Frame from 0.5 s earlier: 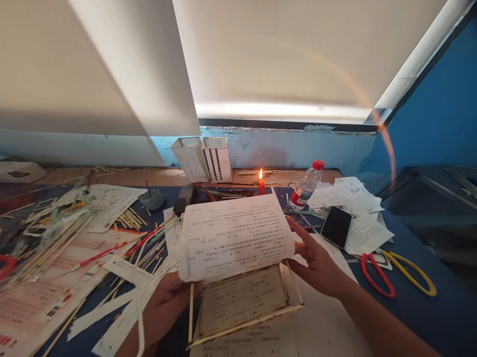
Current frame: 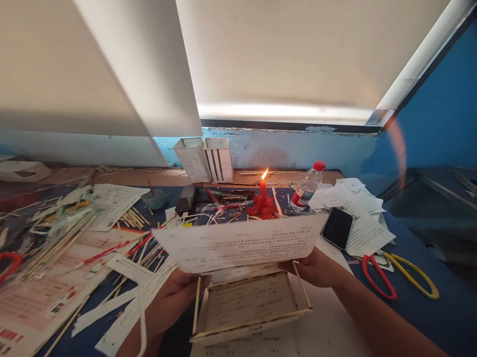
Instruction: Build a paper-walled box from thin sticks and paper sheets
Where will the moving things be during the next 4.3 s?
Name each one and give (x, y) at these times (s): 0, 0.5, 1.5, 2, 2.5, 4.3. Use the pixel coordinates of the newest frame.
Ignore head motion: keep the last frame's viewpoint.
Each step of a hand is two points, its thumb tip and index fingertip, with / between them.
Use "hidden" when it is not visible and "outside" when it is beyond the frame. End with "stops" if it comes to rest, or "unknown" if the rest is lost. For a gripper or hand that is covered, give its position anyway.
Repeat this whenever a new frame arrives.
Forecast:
left hand: (212, 282)/(221, 269) (217, 279)/(224, 258) (219, 270)/(228, 254) (214, 262)/(216, 266) (219, 272)/(221, 260) (213, 259)/(219, 262)
right hand: (280, 273)/(265, 246) (281, 266)/(265, 236) (277, 266)/(265, 246) (279, 251)/(266, 240) (275, 249)/(266, 240) (272, 233)/(266, 239)

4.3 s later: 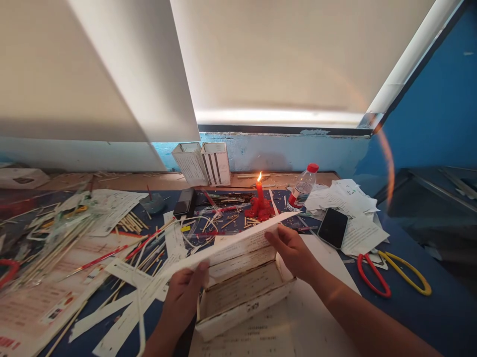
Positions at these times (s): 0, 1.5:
left hand: (209, 259)/(216, 263) (203, 260)/(206, 259)
right hand: (267, 234)/(261, 240) (265, 234)/(254, 234)

